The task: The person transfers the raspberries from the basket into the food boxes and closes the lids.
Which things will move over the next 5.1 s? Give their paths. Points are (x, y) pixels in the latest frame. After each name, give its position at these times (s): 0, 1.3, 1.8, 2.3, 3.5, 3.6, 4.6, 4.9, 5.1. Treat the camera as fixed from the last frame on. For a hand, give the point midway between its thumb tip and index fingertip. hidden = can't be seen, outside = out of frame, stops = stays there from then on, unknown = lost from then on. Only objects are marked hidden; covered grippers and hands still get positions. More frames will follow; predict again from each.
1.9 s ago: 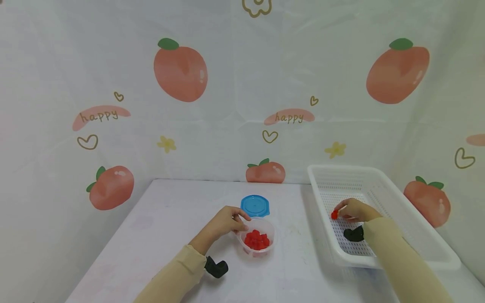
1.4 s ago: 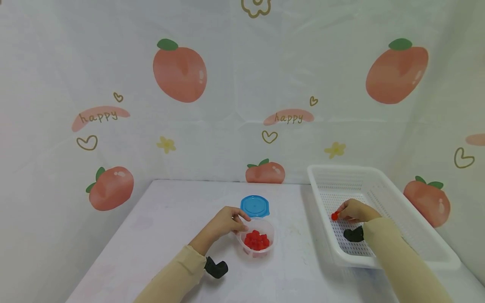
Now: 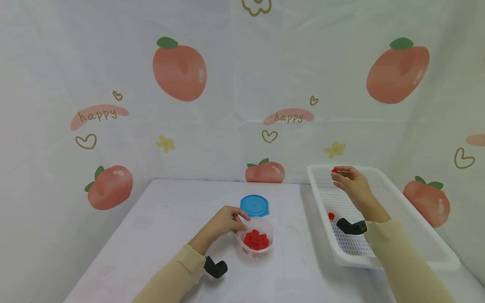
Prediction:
red raspberry: (335, 171) (280, 197) (269, 220) (266, 227) hidden hidden hidden hidden hidden
right hand: (333, 173) (277, 199) (265, 221) (261, 230) (260, 232) (260, 232) (262, 226) (270, 214) (279, 204)

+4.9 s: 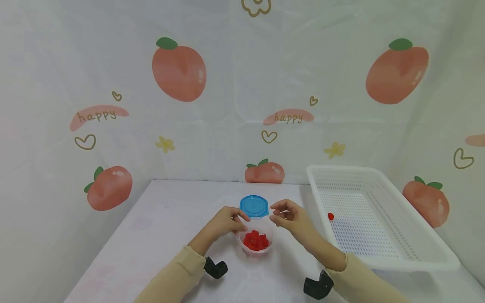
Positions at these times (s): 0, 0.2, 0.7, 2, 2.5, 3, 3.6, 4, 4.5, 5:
red raspberry: (331, 216) (331, 216) (331, 216) (331, 216) (331, 216) (332, 218) (334, 216) (334, 204) (335, 185) (330, 171)
right hand: (270, 214) (278, 204) (305, 178) (332, 207) (331, 221) (333, 223) (335, 222) (332, 209) (333, 187) (328, 173)

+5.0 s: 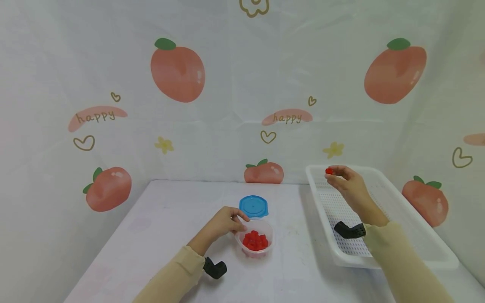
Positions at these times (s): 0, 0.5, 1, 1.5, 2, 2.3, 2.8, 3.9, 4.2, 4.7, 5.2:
red raspberry: (329, 171) (311, 172) (290, 189) (273, 211) (266, 227) (264, 230) (263, 233) hidden hidden hidden hidden
left hand: (246, 227) (246, 227) (246, 227) (246, 227) (246, 227) (246, 227) (246, 226) (246, 226) (246, 226) (246, 226) (239, 216)
right hand: (327, 173) (310, 175) (287, 192) (270, 213) (262, 230) (261, 232) (259, 235) (260, 235) (260, 235) (262, 234) (264, 221)

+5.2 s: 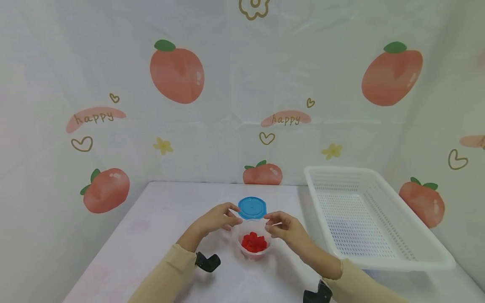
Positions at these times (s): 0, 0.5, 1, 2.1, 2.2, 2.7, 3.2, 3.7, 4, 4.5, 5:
round blue lid: (252, 207) (252, 207) (252, 207) (252, 207) (252, 207) (253, 209) (253, 207) (253, 201) (252, 197) (254, 193) (257, 190)
left hand: (238, 217) (235, 194) (232, 193) (236, 200) (236, 201) (237, 202) (237, 200) (239, 198) (238, 197) (239, 192) (240, 189)
right hand: (263, 222) (273, 181) (267, 187) (267, 202) (267, 203) (266, 205) (266, 206) (265, 203) (264, 199) (267, 194) (272, 189)

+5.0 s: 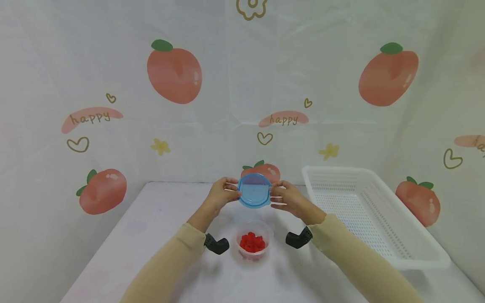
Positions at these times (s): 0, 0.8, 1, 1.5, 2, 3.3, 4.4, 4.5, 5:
round blue lid: (255, 190) (255, 189) (255, 191) (256, 192) (256, 195) (254, 225) (253, 234) stops
left hand: (238, 189) (238, 192) (238, 193) (239, 191) (238, 192) (238, 218) (239, 228) stops
right hand: (270, 189) (270, 189) (270, 190) (271, 191) (271, 191) (267, 225) (266, 236) stops

